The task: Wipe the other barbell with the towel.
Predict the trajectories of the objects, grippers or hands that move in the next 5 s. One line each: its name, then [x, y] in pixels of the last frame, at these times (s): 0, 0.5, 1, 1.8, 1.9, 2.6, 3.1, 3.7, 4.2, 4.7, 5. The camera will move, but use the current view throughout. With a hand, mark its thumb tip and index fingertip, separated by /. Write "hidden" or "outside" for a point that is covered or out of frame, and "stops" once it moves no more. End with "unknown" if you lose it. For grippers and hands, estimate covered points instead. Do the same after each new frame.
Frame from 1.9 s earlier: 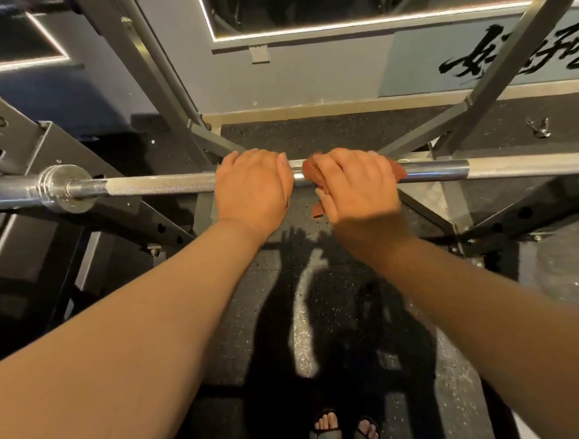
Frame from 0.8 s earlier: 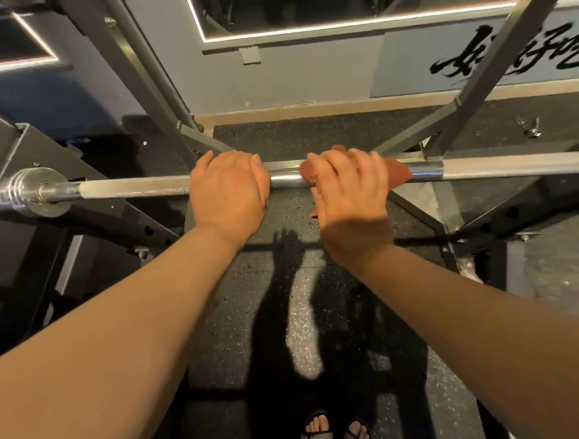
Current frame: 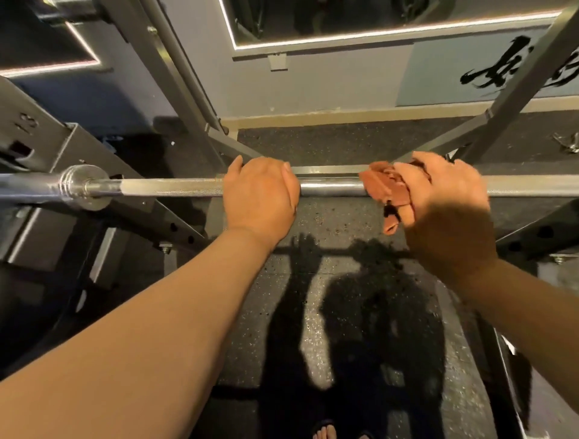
rust-orange towel: [389, 188] [349, 186] [309, 186] [301, 183] [300, 183] [292, 182] [274, 172] [256, 173] [222, 174] [198, 175] [254, 171]
left hand: [283, 173]/[283, 180] [237, 175]/[238, 178] [239, 173]/[239, 185] [271, 161]/[269, 145] [302, 167]/[302, 151] [294, 177]/[295, 181] [298, 183]/[299, 176] [280, 180]/[282, 175] [241, 179]/[248, 176] [213, 173]/[224, 177] [285, 182]/[290, 179]
right hand: [400, 179]/[408, 160] [357, 179]/[358, 161] [319, 189]/[325, 158] [290, 189]/[308, 158] [296, 195]/[307, 152] [329, 150]/[337, 136] [328, 150]/[336, 138] [322, 154]/[326, 151] [325, 155]/[332, 150] [328, 154]/[334, 163] [328, 153]/[334, 165]

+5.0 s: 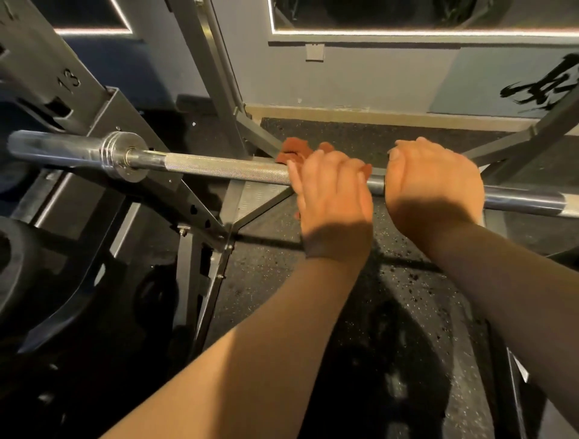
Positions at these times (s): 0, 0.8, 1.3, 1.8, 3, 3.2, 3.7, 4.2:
rust-orange towel: [317, 159] [317, 165] [310, 163] [244, 149] [281, 157] [309, 164] [332, 162] [330, 160]
left hand: [350, 176]/[353, 173] [326, 175]/[323, 167] [321, 169]/[326, 168] [265, 147]/[269, 157] [297, 164]/[304, 165] [341, 173]/[344, 174] [359, 171]/[362, 174] [355, 164]/[358, 177]
right hand: [403, 150]/[401, 164] [400, 152]/[401, 174] [403, 152]/[406, 176] [347, 149]/[353, 158] [392, 149]/[395, 159] [393, 145]/[395, 161] [449, 152]/[442, 164] [451, 152]/[443, 158]

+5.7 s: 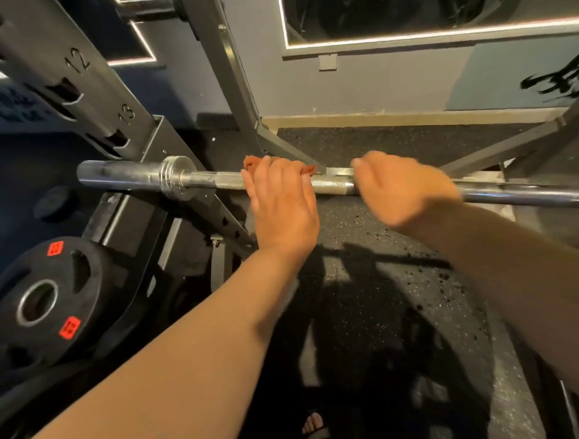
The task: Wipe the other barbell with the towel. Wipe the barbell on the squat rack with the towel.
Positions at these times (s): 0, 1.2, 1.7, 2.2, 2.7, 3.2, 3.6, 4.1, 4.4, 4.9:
rust-orange towel: [276, 167] [218, 169] [200, 166] [206, 163] [227, 172] [295, 179] [289, 201] [348, 220] outside hidden
left hand: [302, 176]/[304, 174] [249, 184]/[259, 170] [221, 178]/[233, 169] [221, 176]/[229, 164] [258, 192]/[265, 174] [314, 213]/[327, 182] [324, 224]/[333, 198] [322, 192]/[344, 157] [371, 26]/outside unknown
right hand: [357, 162]/[366, 181] [308, 152]/[325, 172] [300, 157]/[310, 163] [303, 155]/[312, 165] [343, 160]/[348, 155] [378, 181]/[376, 159] [358, 200]/[355, 187] [324, 151]/[302, 172] outside unknown

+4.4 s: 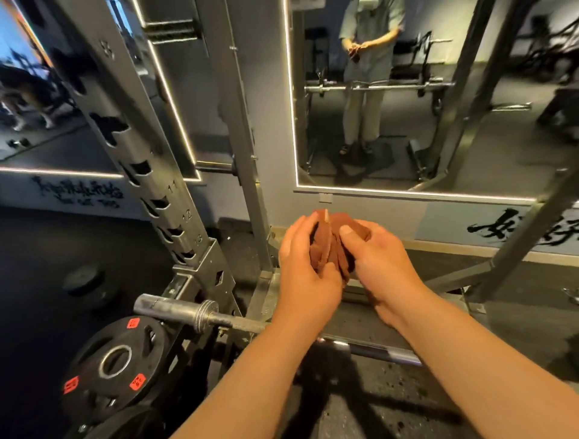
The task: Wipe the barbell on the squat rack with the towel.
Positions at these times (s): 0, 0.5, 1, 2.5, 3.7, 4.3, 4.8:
rust-orange towel: [333, 241] [429, 158] hidden hidden hidden hidden hidden
left hand: [326, 265]/[317, 213] [347, 115]/[375, 110] unknown
right hand: [342, 226]/[334, 219] [413, 54]/[391, 38] unknown

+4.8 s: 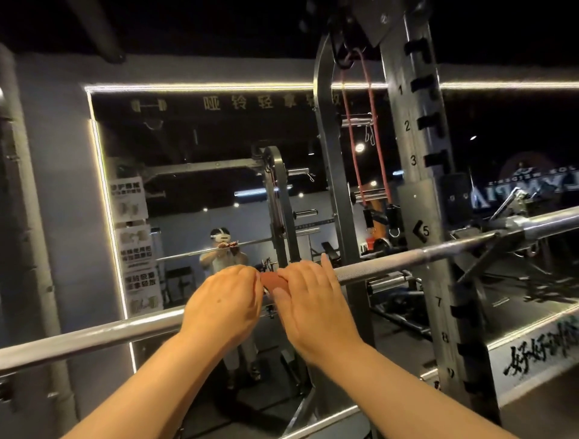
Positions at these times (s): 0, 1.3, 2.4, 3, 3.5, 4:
rust-orange towel: [276, 281] [289, 287] [293, 287] [258, 302] [250, 312] [239, 320]
left hand: [263, 273]/[260, 283] [253, 283]/[250, 296] [236, 271]/[223, 294] [236, 280]/[231, 282] [204, 278]/[192, 303] [202, 281]/[191, 302]
right hand: [277, 287]/[280, 274] [303, 298]/[296, 262] [292, 286]/[300, 263] [254, 281]/[256, 292] [247, 299]/[248, 283] [235, 303]/[234, 283]

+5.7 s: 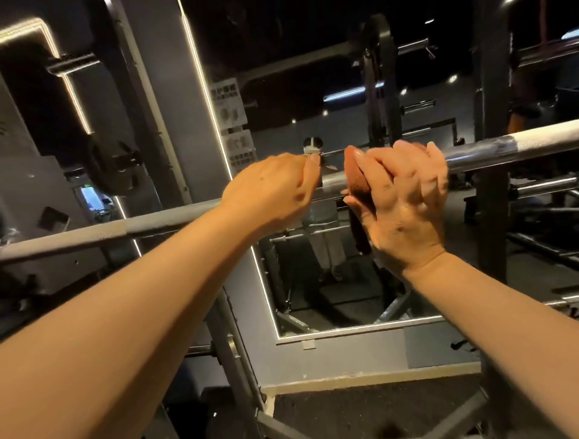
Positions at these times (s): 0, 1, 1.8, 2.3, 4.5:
rust-orange towel: [358, 181] [283, 228] [235, 231] [247, 209] hidden
left hand: [316, 154]/[304, 188] [244, 183]/[237, 204] [196, 205]/[212, 189] [229, 205]/[229, 176] unknown
right hand: [343, 186]/[361, 143] [270, 191]/[287, 173] [211, 203]/[232, 197] [232, 197]/[230, 175] [213, 206]/[208, 209]

